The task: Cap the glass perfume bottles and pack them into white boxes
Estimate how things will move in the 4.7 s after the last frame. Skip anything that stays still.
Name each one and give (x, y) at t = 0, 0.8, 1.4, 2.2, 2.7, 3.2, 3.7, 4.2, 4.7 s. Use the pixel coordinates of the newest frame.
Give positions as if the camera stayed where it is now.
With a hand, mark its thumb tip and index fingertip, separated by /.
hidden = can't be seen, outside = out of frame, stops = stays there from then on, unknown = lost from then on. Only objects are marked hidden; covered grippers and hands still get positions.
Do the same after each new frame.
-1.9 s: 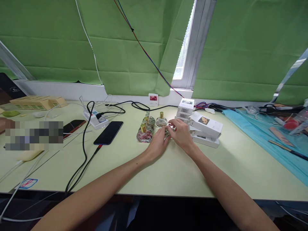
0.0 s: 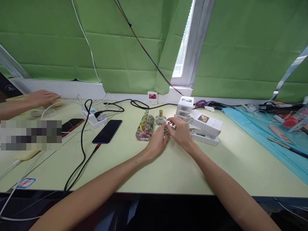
small silver bottle cap: (170, 123) (170, 123) (174, 116) (172, 126) (172, 126) (174, 120) (175, 117) stops
left hand: (168, 134)/(169, 130) (168, 134)/(169, 130) (168, 134)/(168, 130) (166, 134)/(166, 126) (168, 134)/(166, 126) (168, 136)/(165, 130) (169, 138)/(167, 126) (167, 137)/(166, 123) (168, 137)/(166, 124)
right hand: (168, 125)/(166, 122) (167, 124)/(166, 122) (175, 118)/(171, 117) (174, 129)/(165, 125) (173, 129)/(169, 127) (174, 124)/(171, 122) (177, 116)/(175, 113) (177, 114)/(176, 113) (177, 112)/(176, 116)

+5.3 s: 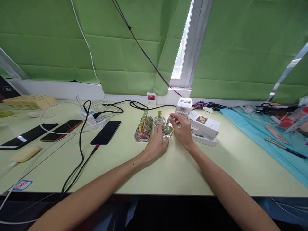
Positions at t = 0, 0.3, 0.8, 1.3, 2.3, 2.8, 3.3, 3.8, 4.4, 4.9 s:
right hand: (171, 119)/(169, 116) (169, 121)/(166, 118) (168, 122)/(165, 121) (167, 123)/(165, 122) (166, 124)/(165, 118) (166, 124)/(163, 121) (166, 124)/(164, 121) (166, 125)/(165, 122) (165, 124)/(165, 122) (167, 126)/(163, 120)

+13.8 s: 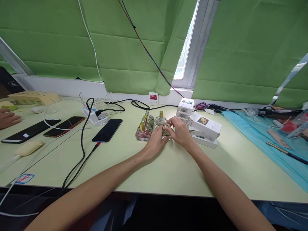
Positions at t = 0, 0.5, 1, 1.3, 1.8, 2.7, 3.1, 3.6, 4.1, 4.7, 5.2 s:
round glass perfume bottle: (166, 132) (165, 132) (165, 131) (165, 132) (166, 131) (165, 128) (164, 126) (163, 126) (161, 124) stops
small silver bottle cap: (169, 124) (169, 124) (168, 123) (169, 123) (169, 122) (164, 121) (163, 119) (162, 119) stops
left hand: (168, 136)/(167, 133) (167, 136)/(167, 131) (166, 136)/(167, 128) (168, 136)/(166, 127) (169, 140)/(165, 123) (168, 138)/(164, 122) (168, 137)/(163, 121) (168, 135)/(163, 121) (167, 137)/(163, 121) (166, 138)/(167, 133) (166, 138)/(168, 135)
right hand: (166, 127)/(167, 126) (165, 126)/(166, 124) (166, 126)/(165, 120) (166, 124)/(168, 120) (166, 130)/(166, 119) (168, 132)/(167, 120) (167, 131)/(167, 120) (167, 131)/(166, 120) (171, 125)/(169, 117) (188, 121)/(194, 113) (192, 125)/(196, 116)

